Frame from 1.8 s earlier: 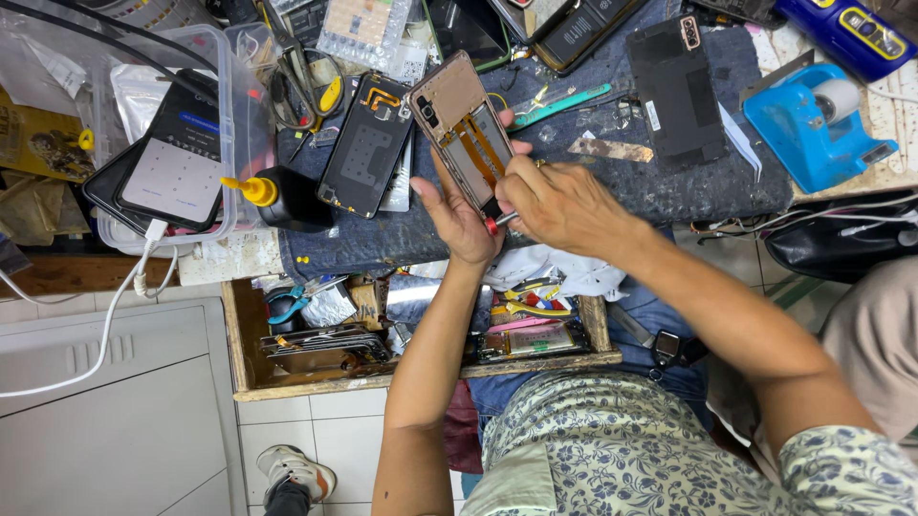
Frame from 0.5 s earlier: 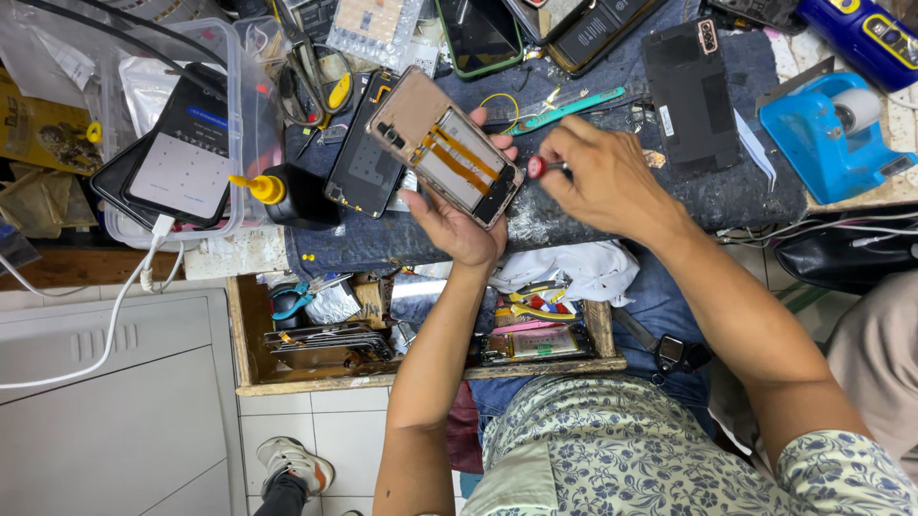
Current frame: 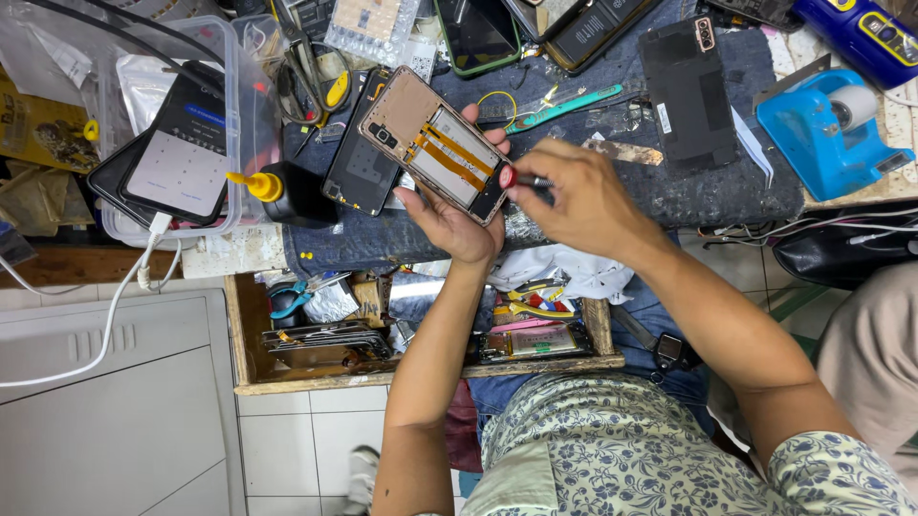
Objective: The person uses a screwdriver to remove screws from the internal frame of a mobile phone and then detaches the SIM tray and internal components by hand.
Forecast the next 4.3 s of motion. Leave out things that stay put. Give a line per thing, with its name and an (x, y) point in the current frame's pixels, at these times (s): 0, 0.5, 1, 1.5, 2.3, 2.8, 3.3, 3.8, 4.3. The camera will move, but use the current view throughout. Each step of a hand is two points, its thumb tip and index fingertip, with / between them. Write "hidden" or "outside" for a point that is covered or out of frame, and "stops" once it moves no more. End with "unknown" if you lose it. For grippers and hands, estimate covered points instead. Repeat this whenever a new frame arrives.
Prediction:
red-capped precision screwdriver: (528, 181) (503, 207) (529, 190) (533, 168) (534, 189) (531, 191) (528, 194) (525, 197) hidden
left hand: (394, 191)/(433, 113) (415, 195)/(438, 118) (408, 192)/(441, 119) (397, 193)/(429, 116) (382, 185)/(428, 110) (382, 184)/(429, 110) (418, 158)/(440, 110) stops
right hand: (515, 196)/(512, 178) (503, 216)/(511, 191) (515, 201)/(512, 182) (530, 173)/(532, 161) (521, 192)/(519, 155) (522, 190)/(521, 159) (510, 203)/(510, 187) (496, 203)/(515, 170) (507, 196)/(506, 180)

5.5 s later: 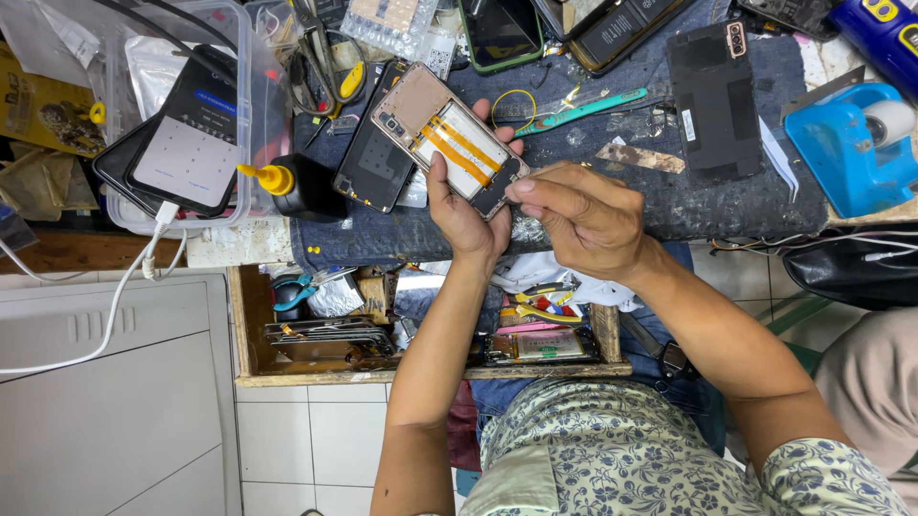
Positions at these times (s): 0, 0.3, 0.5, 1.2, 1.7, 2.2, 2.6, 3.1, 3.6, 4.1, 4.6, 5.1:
rose-gold phone with exposed back: (450, 140) (447, 141) (446, 140) (447, 142) (449, 140) (447, 138) (448, 139) (448, 140) (432, 149) (449, 137) stops
red-capped precision screwdriver: hidden hidden hidden hidden hidden (530, 175) (534, 178) (524, 196) (561, 144) hidden hidden hidden
left hand: (433, 151)/(463, 107) (432, 152)/(459, 107) (430, 152)/(458, 107) (432, 154)/(462, 108) (432, 152)/(461, 104) (431, 150)/(460, 103) (433, 152)/(462, 105) (445, 157)/(449, 108) (429, 165)/(435, 114) (414, 159)/(464, 103) stops
right hand: (525, 197)/(519, 183) (511, 193)/(514, 176) (518, 197)/(516, 178) (508, 204)/(509, 171) (508, 193)/(509, 160) (524, 188)/(538, 140) (512, 190)/(551, 143) (507, 199)/(517, 192) (554, 153)/(544, 132) (515, 203)/(526, 181) (505, 214)/(515, 200) (505, 212)/(518, 197)

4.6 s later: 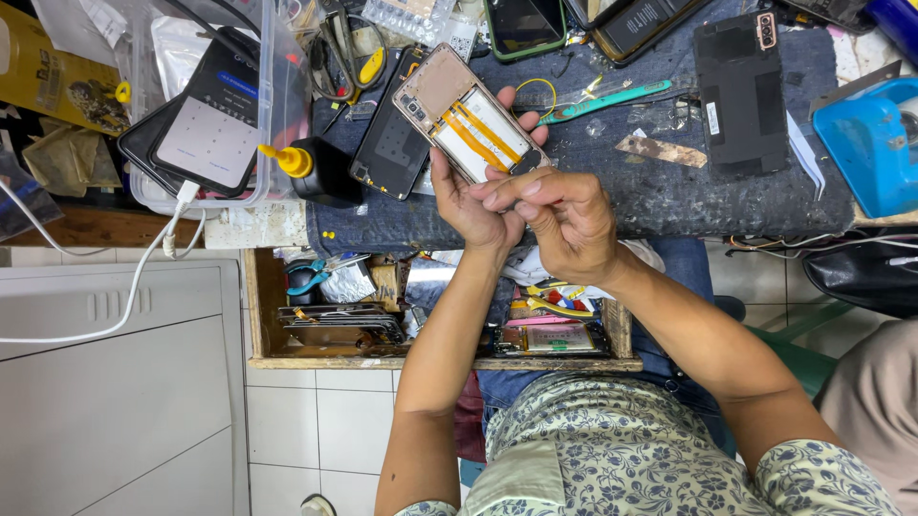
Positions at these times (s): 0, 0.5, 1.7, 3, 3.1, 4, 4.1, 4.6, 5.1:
red-capped precision screwdriver: hidden hidden hidden hidden hidden (540, 220) (540, 219) (549, 186) (610, 145)
left hand: (429, 149)/(483, 94) (429, 150)/(483, 95) (425, 154)/(468, 95) (426, 153)/(468, 94) (426, 154)/(468, 96) (445, 170)/(467, 99) (452, 175)/(470, 102) (430, 168)/(464, 102) (418, 169)/(467, 101)
right hand: (522, 206)/(534, 191) (522, 204)/(536, 189) (502, 233)/(511, 220) (507, 214)/(544, 173) (522, 203)/(541, 153) (521, 217)/(525, 211) (528, 217)/(527, 211) (552, 194)/(548, 175) (583, 134)/(580, 131)

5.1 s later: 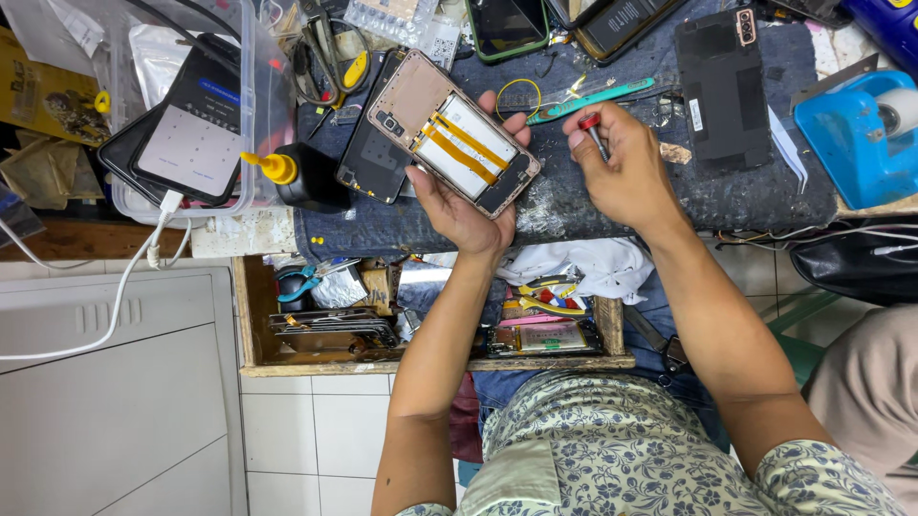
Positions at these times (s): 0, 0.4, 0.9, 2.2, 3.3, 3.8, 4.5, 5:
rose-gold phone with exposed back: (453, 135) (455, 134) (455, 138) (482, 136) (546, 193) (549, 226) (448, 193) (565, 272)
red-capped precision screwdriver: (598, 140) (608, 162) (550, 177) (580, 147) (661, 158) stops
left hand: (405, 169)/(453, 99) (414, 175)/(462, 106) (426, 184)/(462, 108) (414, 174)/(512, 119) (534, 208)/(547, 182) (539, 179)/(536, 205) (461, 196)/(423, 116) (554, 289)/(617, 186)
right hand: (570, 130)/(567, 126) (569, 156)/(567, 127) (545, 178)/(546, 165) (567, 142)/(569, 114) (625, 234)/(610, 160) (579, 237)/(592, 224) (687, 276)/(705, 275) (670, 316)/(666, 309)

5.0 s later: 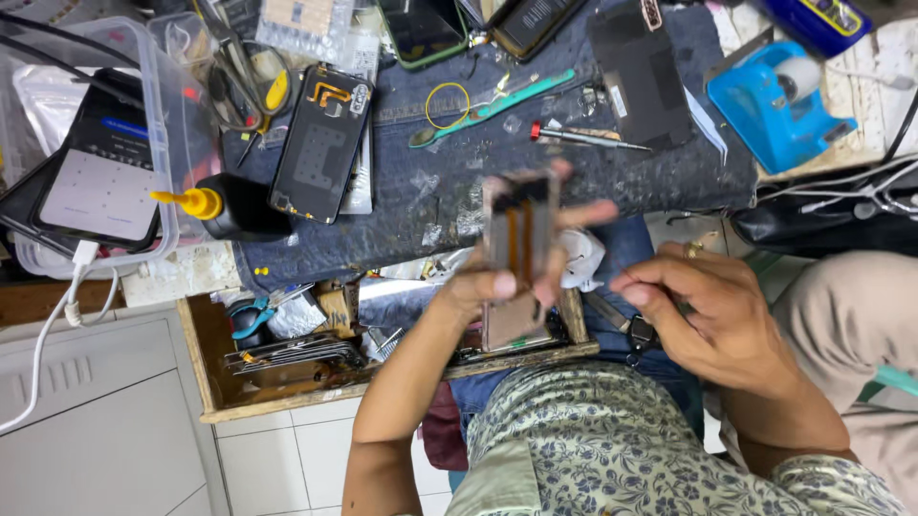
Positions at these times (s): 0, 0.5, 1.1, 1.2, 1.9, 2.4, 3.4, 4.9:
rose-gold phone with exposed back: (519, 258) (421, 219) (414, 225) (421, 233) (376, 213) (440, 193) (441, 180) (440, 178)
left hand: (508, 277)/(560, 164) (363, 229)/(466, 118) (348, 229)/(464, 123) (353, 239)/(476, 137) (309, 213)/(409, 116) (451, 172)/(444, 126) (458, 159)/(391, 119) (478, 157)/(379, 122)
right hand: (629, 286)/(624, 279) (622, 178)/(616, 187) (504, 249)/(489, 214) (489, 258)/(480, 234) (578, 305)/(565, 310) (766, 357)/(756, 370) (503, 217)/(499, 207) (502, 228)/(503, 223)

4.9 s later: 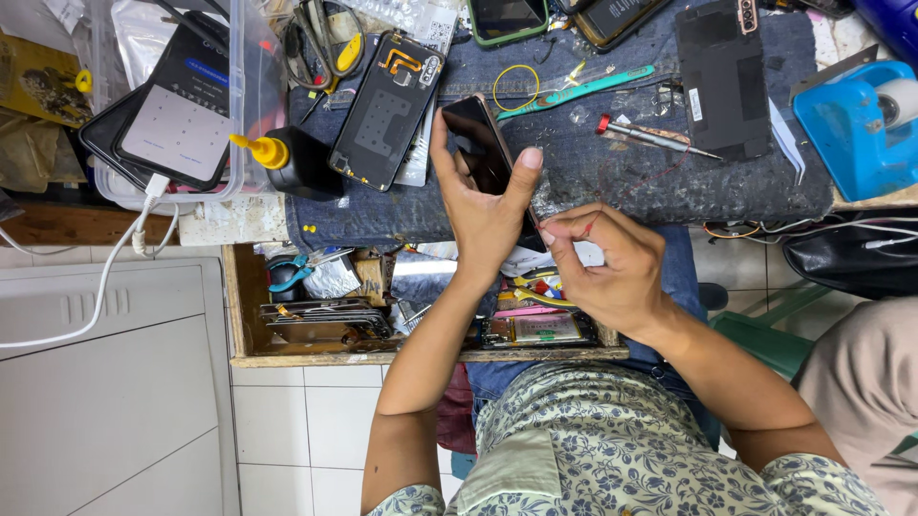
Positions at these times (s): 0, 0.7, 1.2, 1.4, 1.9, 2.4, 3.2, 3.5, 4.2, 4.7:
rose-gold phone with exposed back: (493, 172) (500, 167) (486, 152) (485, 150) (483, 149) (482, 151) (475, 159) (491, 167) (497, 168) (499, 169)
small SIM card tray: hidden hidden hidden hidden (536, 184) (537, 185) (567, 142) stops
thin SIM ejector pin: (539, 229) (621, 232) hidden hidden hidden hidden hidden hidden hidden hidden
left hand: (535, 156)/(442, 109) (538, 158)/(440, 111) (517, 151)/(412, 108) (511, 146)/(411, 107) (510, 145)/(411, 105) (509, 146)/(411, 103) (484, 153)/(426, 102) (516, 164)/(449, 99) (528, 166)/(454, 93) (533, 167)/(458, 94)
right hand: (550, 229)/(553, 223) (642, 251)/(638, 233) (550, 209)/(545, 192) (552, 204)/(545, 188) (547, 200)/(541, 186) (545, 203)/(535, 189) (583, 135)/(587, 116) (546, 236)/(528, 199) (543, 241)/(536, 211) (532, 229)/(535, 213)

